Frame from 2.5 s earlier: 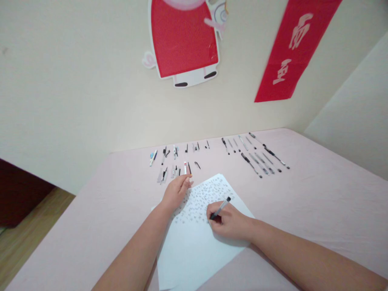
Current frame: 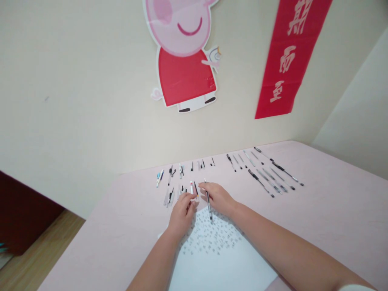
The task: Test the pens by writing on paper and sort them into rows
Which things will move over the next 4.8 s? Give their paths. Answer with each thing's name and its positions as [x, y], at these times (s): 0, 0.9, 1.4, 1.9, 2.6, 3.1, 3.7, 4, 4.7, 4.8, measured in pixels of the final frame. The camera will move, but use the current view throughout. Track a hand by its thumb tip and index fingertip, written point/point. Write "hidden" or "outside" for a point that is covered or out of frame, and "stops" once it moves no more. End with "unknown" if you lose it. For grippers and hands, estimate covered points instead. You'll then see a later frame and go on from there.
clear gel pen with black grip: [209, 203] [216, 199] [214, 189] [211, 190] [207, 193] [206, 194] [206, 194] [206, 194] [204, 188] [204, 188]
pen cap with black clip: hidden [196, 198] [192, 201] [194, 204] [191, 203] [191, 205] [190, 205] [190, 204] [190, 198] [191, 198]
right hand: [204, 195]/[197, 187] [201, 194]/[194, 190] [202, 190]/[200, 194] [197, 195]/[203, 198] [220, 175]/[215, 179] [216, 177]/[213, 184] [215, 177]/[212, 184] [214, 178]/[212, 183] [212, 177]/[212, 181] [212, 176]/[212, 180]

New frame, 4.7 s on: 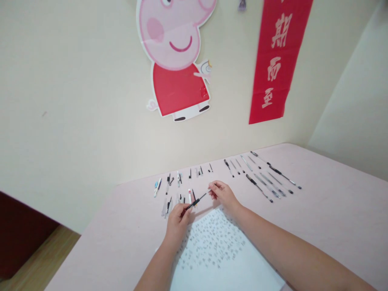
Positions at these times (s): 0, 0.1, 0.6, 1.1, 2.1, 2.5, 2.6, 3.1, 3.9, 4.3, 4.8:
clear gel pen with black grip: [202, 196] [202, 196] [230, 175] [224, 175] [223, 172] stops
pen cap with black clip: [188, 208] [189, 207] [221, 169] [222, 167] [220, 164] stops
right hand: [209, 184]/[210, 189] [209, 183]/[209, 188] [226, 172]/[222, 171] [226, 183]/[221, 180] [225, 179]/[222, 174] [214, 181]/[209, 175] [212, 180]/[207, 174] [208, 178]/[205, 172] [214, 188]/[211, 191] [216, 187]/[213, 186] [207, 191]/[203, 187]

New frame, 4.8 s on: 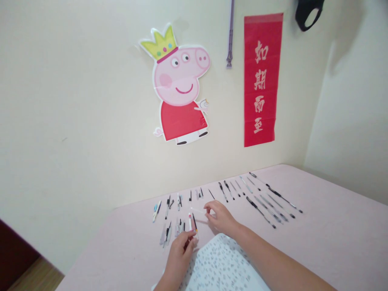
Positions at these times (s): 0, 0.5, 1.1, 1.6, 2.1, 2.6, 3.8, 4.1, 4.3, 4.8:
clear pen barrel: [199, 212] [189, 234] [184, 234] [185, 234] [185, 234] [185, 234] [173, 227] stops
black ink refill: [212, 195] [212, 195] [211, 195] [210, 200] [212, 200] [214, 203] [202, 211] [202, 215] stops
left hand: [196, 239]/[198, 234] [192, 234]/[194, 232] [191, 232]/[194, 235] [193, 233]/[194, 234] [193, 234]/[194, 235] [193, 234]/[194, 235] [174, 228]/[176, 225] stops
right hand: [209, 215]/[204, 211] [197, 234]/[195, 232] [212, 213]/[212, 203] [213, 213]/[214, 212] [210, 212]/[213, 208] [218, 207]/[219, 209] [207, 212]/[203, 213] [206, 215]/[202, 218] stops

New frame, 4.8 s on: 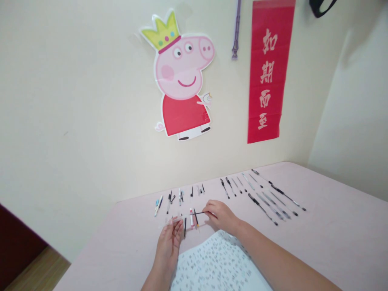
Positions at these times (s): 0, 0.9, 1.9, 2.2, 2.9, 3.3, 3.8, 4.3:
clear pen barrel: [174, 221] [180, 222] stops
black ink refill: [203, 213] [192, 219] [183, 223] stops
small black pen end plug: hidden [225, 214] [225, 214] [225, 214] [225, 214] [218, 213] [208, 213] [202, 221]
left hand: [173, 223]/[176, 219] [181, 223]/[183, 220] stops
right hand: [207, 212]/[202, 214] [206, 218]/[193, 213] [203, 222]/[203, 225] [200, 224]/[203, 227] [228, 210]/[223, 212] [229, 213]/[225, 215] [208, 216]/[204, 217] [205, 225]/[201, 223]

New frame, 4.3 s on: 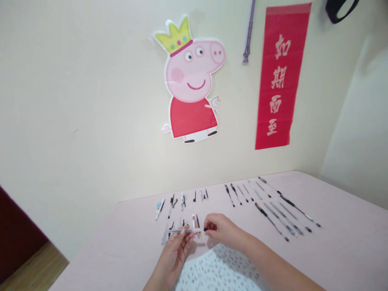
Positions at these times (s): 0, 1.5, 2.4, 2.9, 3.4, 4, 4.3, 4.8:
right hand: [208, 234]/[205, 232] [206, 230]/[203, 228] [202, 231]/[204, 228] stops

